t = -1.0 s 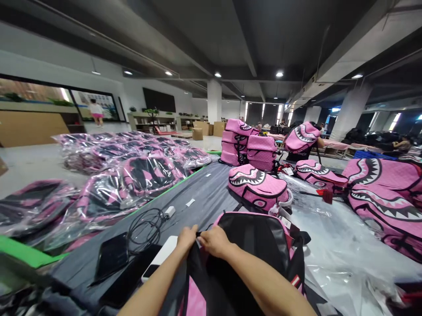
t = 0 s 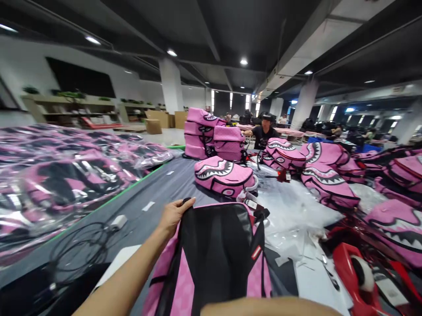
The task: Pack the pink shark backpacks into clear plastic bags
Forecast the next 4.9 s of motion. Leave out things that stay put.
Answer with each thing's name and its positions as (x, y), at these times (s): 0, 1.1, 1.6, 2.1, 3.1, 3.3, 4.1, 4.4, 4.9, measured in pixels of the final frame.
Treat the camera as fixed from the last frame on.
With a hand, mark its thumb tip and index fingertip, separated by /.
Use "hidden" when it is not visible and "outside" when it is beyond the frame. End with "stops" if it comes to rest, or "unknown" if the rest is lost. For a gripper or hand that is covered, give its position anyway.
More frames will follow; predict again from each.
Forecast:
pink shark backpack: (212, 268) (217, 263) (212, 282) (210, 281) (214, 281) (214, 301) (210, 273) (210, 264) (202, 258)
left hand: (196, 200)/(189, 211) (252, 224)/(252, 202) (253, 226)/(255, 231) (212, 298)/(209, 314) (204, 232)/(204, 222) (201, 249)/(202, 239) (220, 237)/(216, 221) stops

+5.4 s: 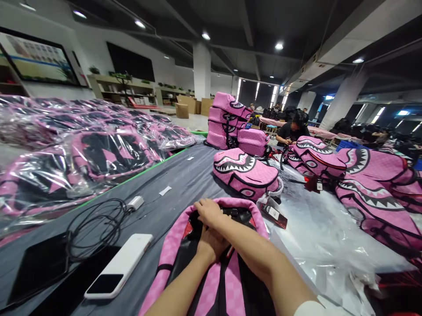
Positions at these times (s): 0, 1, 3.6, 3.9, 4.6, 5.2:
pink shark backpack: (214, 268) (212, 270) (219, 244) stops
clear plastic bag: hidden hidden (309, 192) (361, 147) (292, 267) (283, 281)
left hand: (229, 236)/(231, 222) (227, 303)/(228, 305) unknown

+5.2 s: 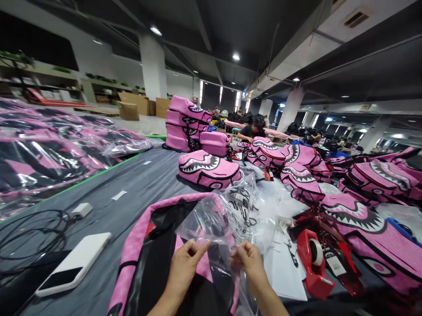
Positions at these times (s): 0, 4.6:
clear plastic bag: (224, 221) (165, 258)
right hand: (236, 240)/(237, 250) (245, 246)/(246, 255)

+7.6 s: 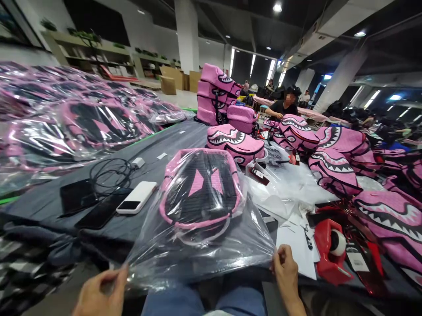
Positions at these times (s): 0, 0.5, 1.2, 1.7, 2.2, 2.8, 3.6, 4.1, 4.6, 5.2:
clear plastic bag: (201, 218) (196, 222) (201, 219) (214, 218) (209, 219) (208, 217) (194, 221) (197, 214) (198, 206) (200, 205)
right hand: (271, 250)/(274, 257) (274, 241)/(273, 246) (267, 227)/(270, 240) (269, 226)/(269, 237) (267, 225)/(269, 234) (265, 227)/(270, 238) (275, 241)/(277, 227) (277, 235)/(271, 238) (264, 210)/(259, 217) (267, 211)/(261, 217)

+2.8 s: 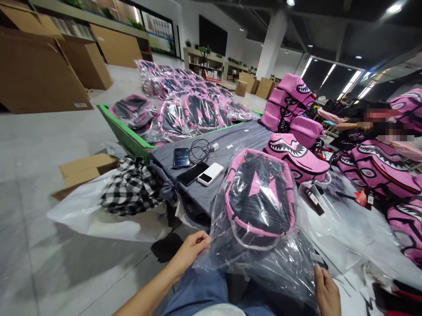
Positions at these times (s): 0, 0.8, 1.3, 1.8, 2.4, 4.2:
clear plastic bag: (258, 219) (247, 217) (250, 211) (255, 205) (257, 205) hidden
left hand: (213, 236)/(205, 245) (190, 238)/(187, 217) unknown
right hand: (315, 265)/(314, 280) (322, 288)/(326, 273) (333, 285)/(319, 282) (318, 245)/(306, 247) (322, 247)/(309, 249) outside

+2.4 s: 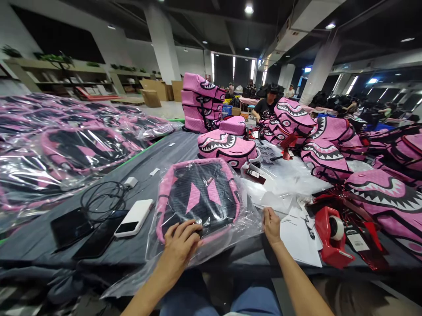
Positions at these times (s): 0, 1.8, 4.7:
right hand: (265, 208)/(261, 215) (297, 246)/(300, 259) (229, 260)/(237, 262)

